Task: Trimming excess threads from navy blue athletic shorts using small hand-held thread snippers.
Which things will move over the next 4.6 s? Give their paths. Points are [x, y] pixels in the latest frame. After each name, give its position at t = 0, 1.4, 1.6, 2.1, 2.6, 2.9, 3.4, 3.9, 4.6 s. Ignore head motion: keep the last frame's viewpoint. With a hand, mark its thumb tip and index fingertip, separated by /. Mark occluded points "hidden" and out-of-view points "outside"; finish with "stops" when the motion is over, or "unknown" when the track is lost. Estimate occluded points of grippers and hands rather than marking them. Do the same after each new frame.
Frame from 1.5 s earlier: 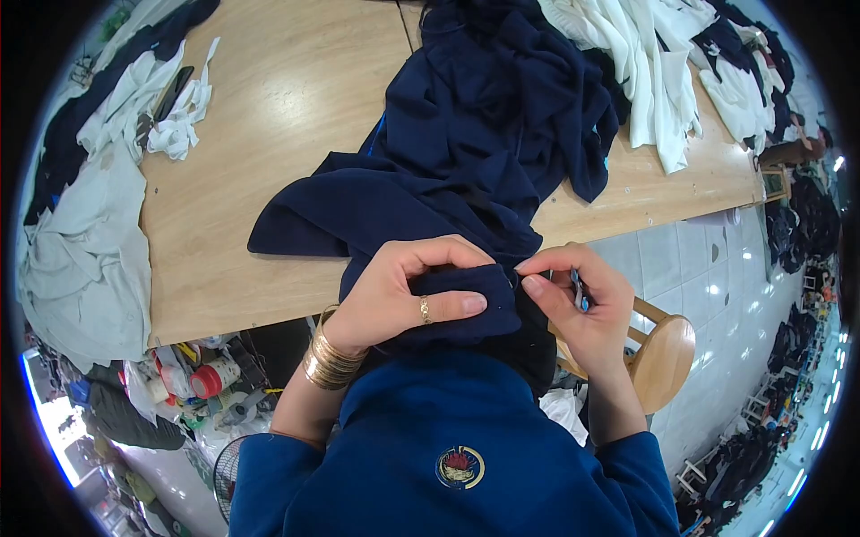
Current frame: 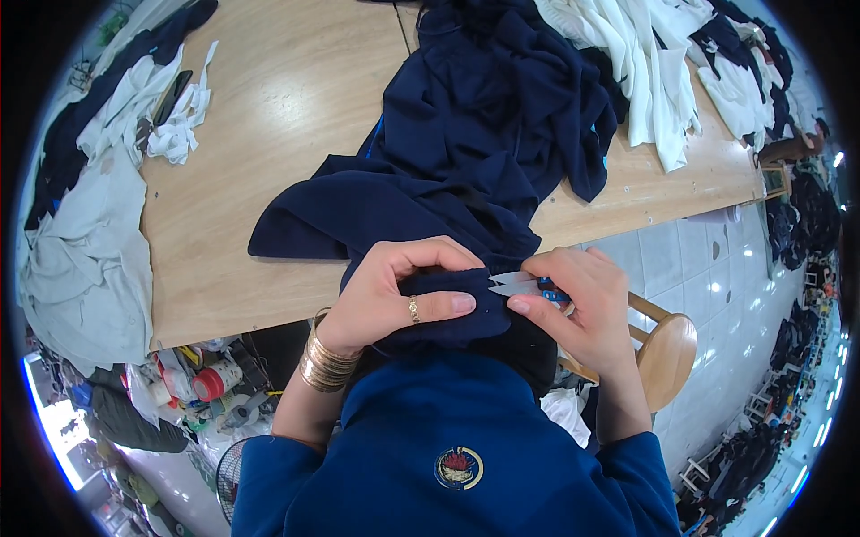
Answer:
navy blue athletic shorts: [410, 226] [407, 230] [406, 230] [405, 229] [403, 233] [394, 243] [376, 253] [381, 248] [376, 236]
blue-handled thread snippers: [535, 286] [527, 287] [527, 287] [529, 287] [536, 285] [547, 254] [542, 248] [538, 247] [494, 334]
left hand: [471, 307]/[482, 280] [470, 293]/[488, 281] [469, 295]/[484, 285] [470, 292]/[484, 278] [462, 309]/[474, 286] [394, 335]/[408, 299] [381, 350]/[398, 307] [416, 353]/[423, 316] [424, 322]/[410, 301]
right hand: [508, 303]/[531, 277] [513, 303]/[536, 282] [514, 302]/[537, 283] [517, 301]/[545, 281] [489, 301]/[510, 278] [497, 278]/[509, 273] [503, 253]/[495, 263] [490, 246]/[489, 246] [477, 337]/[476, 358]

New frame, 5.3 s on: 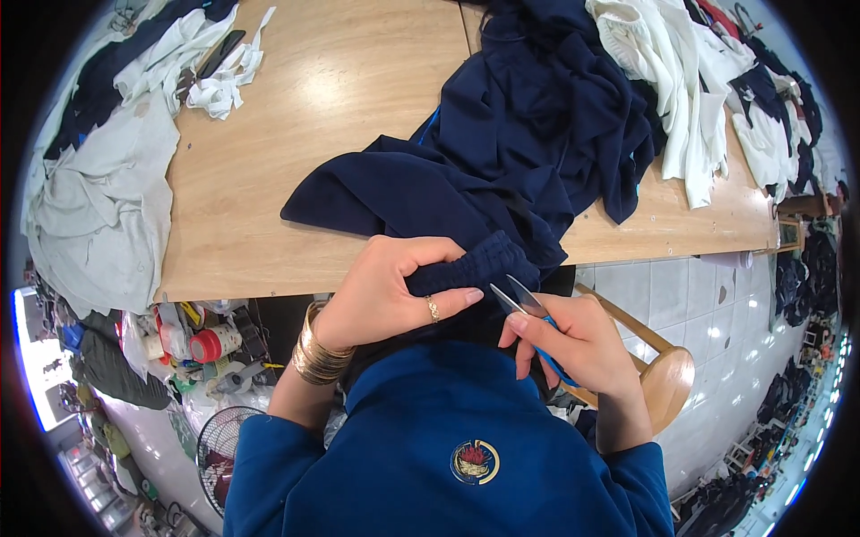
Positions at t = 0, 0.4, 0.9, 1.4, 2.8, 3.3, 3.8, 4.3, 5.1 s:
navy blue athletic shorts: [441, 215] [442, 211] [436, 210] [433, 211] [440, 213] [438, 212] [439, 212] [455, 206] [476, 242]
blue-handled thread snippers: [535, 320] [525, 313] [565, 298] [561, 302] [547, 294] [543, 294] [552, 292] [542, 302] [530, 286]
left hand: [476, 299]/[462, 272] [471, 290]/[464, 275] [477, 291]/[470, 275] [480, 298]/[475, 281] [484, 304]/[487, 281] [484, 301]/[483, 277] [483, 299]/[482, 280] [485, 294]/[482, 275] [429, 312]/[432, 289]
right hand: [517, 315]/[510, 342] [506, 313]/[495, 334] [530, 328]/[567, 277] [528, 340]/[564, 286] [531, 312]/[555, 286] [526, 310]/[554, 286] [527, 312]/[555, 285] [508, 296]/[523, 258] [497, 317]/[490, 292]

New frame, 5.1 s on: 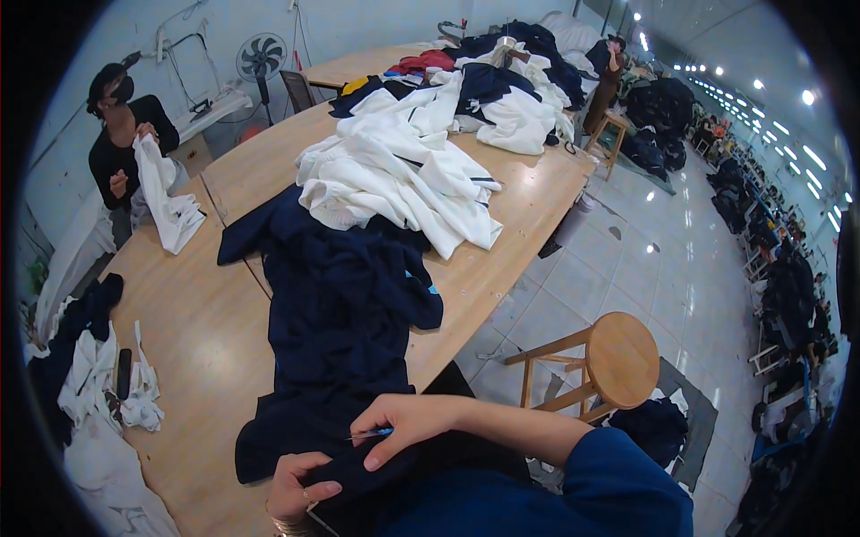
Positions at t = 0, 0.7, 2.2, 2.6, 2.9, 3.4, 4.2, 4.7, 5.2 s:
navy blue athletic shorts: [329, 432] [360, 414] [278, 433] [291, 431] [316, 409] [338, 395] stops
blue-handled thread snippers: [376, 432] [326, 349] [398, 284] [401, 293] [373, 300] [376, 337] stops
left hand: [340, 486]/[336, 472] [294, 415]/[280, 374] [161, 403]/[176, 400] [179, 402]/[192, 400] [247, 393]/[245, 388] [309, 405]/[301, 402] stops
right hand: [366, 464]/[361, 452] [310, 392]/[308, 378] [379, 343]/[384, 315] [379, 342]/[383, 317] [357, 315]/[374, 301] [377, 342]/[382, 331] stops

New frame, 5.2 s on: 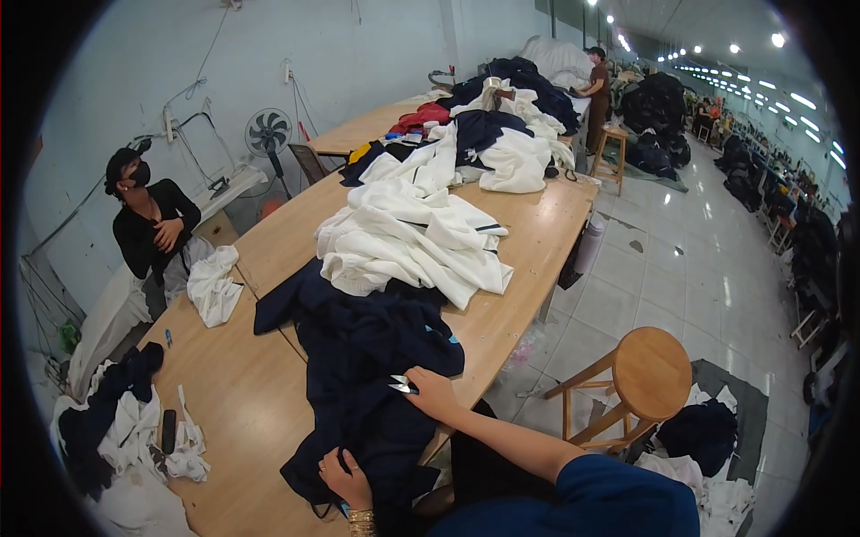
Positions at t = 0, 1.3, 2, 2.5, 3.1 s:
navy blue athletic shorts: [374, 443] [331, 448] [335, 426] [325, 460] [327, 453]
blue-handled thread snippers: [406, 385] [370, 355] [407, 271] stops
right hand: [404, 391]/[408, 379] [373, 361]/[371, 346] [395, 294]/[391, 284] [405, 291]/[397, 284] [405, 296]/[395, 287]

